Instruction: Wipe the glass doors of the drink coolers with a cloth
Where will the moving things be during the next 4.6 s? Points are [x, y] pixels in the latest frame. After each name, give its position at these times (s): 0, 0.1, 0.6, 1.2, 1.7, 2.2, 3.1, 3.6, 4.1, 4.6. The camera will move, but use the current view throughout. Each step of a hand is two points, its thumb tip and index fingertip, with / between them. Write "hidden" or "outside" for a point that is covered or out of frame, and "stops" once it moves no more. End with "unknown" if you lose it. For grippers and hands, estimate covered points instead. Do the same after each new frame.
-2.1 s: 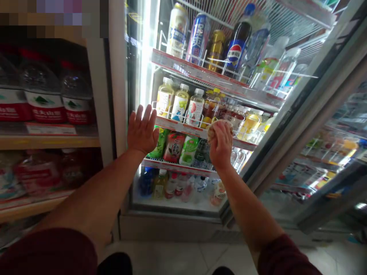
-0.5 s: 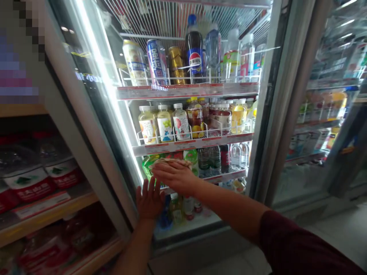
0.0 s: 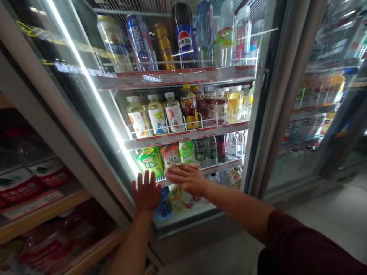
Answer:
beige cloth: [182, 169] [192, 149] [185, 188] [191, 187] [222, 134] [211, 150] [203, 145] [198, 141] [202, 136] [200, 153]
right hand: [175, 183]/[165, 179] [185, 164]/[173, 157] [181, 202]/[173, 200] [188, 198]/[179, 195] [217, 146]/[212, 134] [210, 160]/[199, 154] [196, 158]/[186, 150] [193, 154]/[184, 143] [199, 148]/[189, 138] [195, 165]/[185, 160]

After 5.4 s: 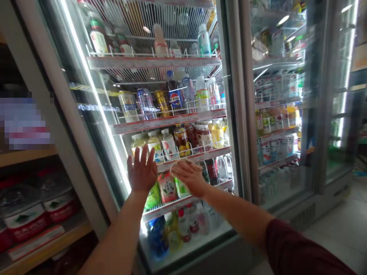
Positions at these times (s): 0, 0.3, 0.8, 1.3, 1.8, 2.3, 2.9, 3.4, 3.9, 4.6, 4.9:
beige cloth: [183, 165] [191, 149] [196, 143] [190, 157] [195, 166] [195, 167] [207, 144] [205, 147] [192, 157] [193, 119] [192, 128]
right hand: [179, 179]/[170, 173] [186, 161]/[179, 154] [194, 155]/[185, 146] [185, 169]/[177, 161] [191, 175]/[181, 175] [190, 178]/[181, 176] [205, 152]/[199, 146] [204, 156]/[195, 150] [191, 165]/[180, 160] [187, 131]/[179, 121] [188, 139]/[178, 130]

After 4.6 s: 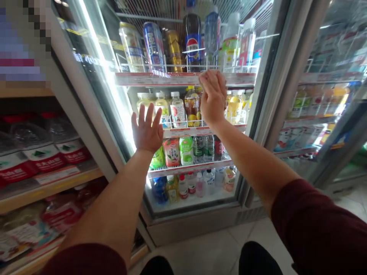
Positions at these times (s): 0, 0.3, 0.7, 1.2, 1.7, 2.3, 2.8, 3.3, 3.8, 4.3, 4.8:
beige cloth: [212, 79] [208, 91] [207, 109] [206, 119] [214, 126] [217, 143] [249, 109] [189, 140] [186, 135] [210, 99] [174, 128]
left hand: [161, 127]/[162, 108] [161, 127]/[162, 109] [161, 127]/[162, 108] [161, 127]/[162, 108] [161, 127]/[162, 109] [161, 127]/[161, 109] [161, 126]/[161, 109] [160, 127]/[161, 110] [161, 127]/[161, 110] [160, 127]/[161, 110] [167, 133]/[161, 113]
right hand: [201, 95]/[194, 79] [200, 105]/[191, 91] [200, 123]/[190, 114] [203, 131]/[191, 121] [212, 131]/[200, 125] [215, 151]/[205, 148] [243, 114]/[241, 102] [184, 152]/[172, 149] [180, 147]/[169, 142] [202, 110]/[194, 92] [176, 139]/[169, 121]

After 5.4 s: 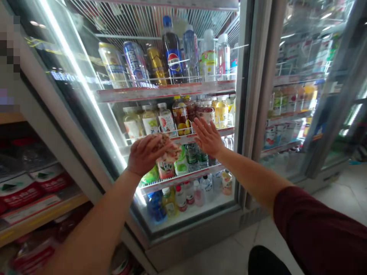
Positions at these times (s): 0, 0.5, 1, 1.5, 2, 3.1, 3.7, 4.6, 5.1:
beige cloth: [161, 147] [149, 133] [135, 190] [143, 133] [154, 140] [163, 151] [154, 149] [156, 109] [195, 151]
left hand: [157, 150]/[167, 145] [154, 140]/[160, 132] [142, 194]/[148, 178] [160, 145]/[161, 130] [169, 152]/[171, 137] [173, 162]/[180, 148] [165, 159]/[169, 144] [175, 117]/[173, 97] [199, 157]/[212, 149]
right hand: [194, 136]/[189, 121] [194, 137]/[189, 123] [195, 137]/[190, 124] [195, 137]/[190, 123] [196, 136]/[190, 123] [195, 137]/[190, 123] [199, 142]/[199, 128] [206, 135]/[204, 121] [220, 128]/[222, 115]

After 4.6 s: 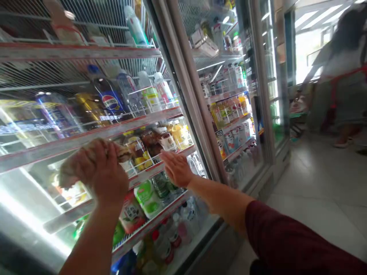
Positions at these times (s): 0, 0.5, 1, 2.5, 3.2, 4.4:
beige cloth: [89, 162] [157, 188] [171, 199] [100, 235] [87, 268] [116, 217]
left hand: [120, 161]/[111, 141] [164, 193]/[175, 179] [175, 203]/[185, 193] [114, 240]/[121, 218] [99, 272]/[95, 248] [125, 225]/[137, 205]
right hand: [166, 165]/[160, 153] [180, 153]/[178, 140] [181, 152]/[179, 139] stops

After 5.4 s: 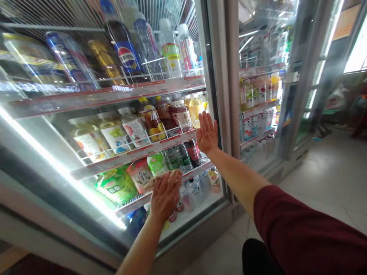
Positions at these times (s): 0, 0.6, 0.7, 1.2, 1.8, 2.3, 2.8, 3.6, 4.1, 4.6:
beige cloth: [165, 180] [158, 169] [142, 154] [156, 157] [153, 149] [131, 171] [101, 201] [40, 173] [83, 175] [104, 166]
left hand: [175, 186]/[184, 174] [167, 175]/[178, 164] [154, 163]/[162, 150] [166, 166]/[177, 154] [164, 160]/[173, 147] [142, 179]/[151, 165] [115, 204]/[122, 185] [67, 183]/[54, 162] [103, 184]/[101, 165] [127, 172]/[130, 155]

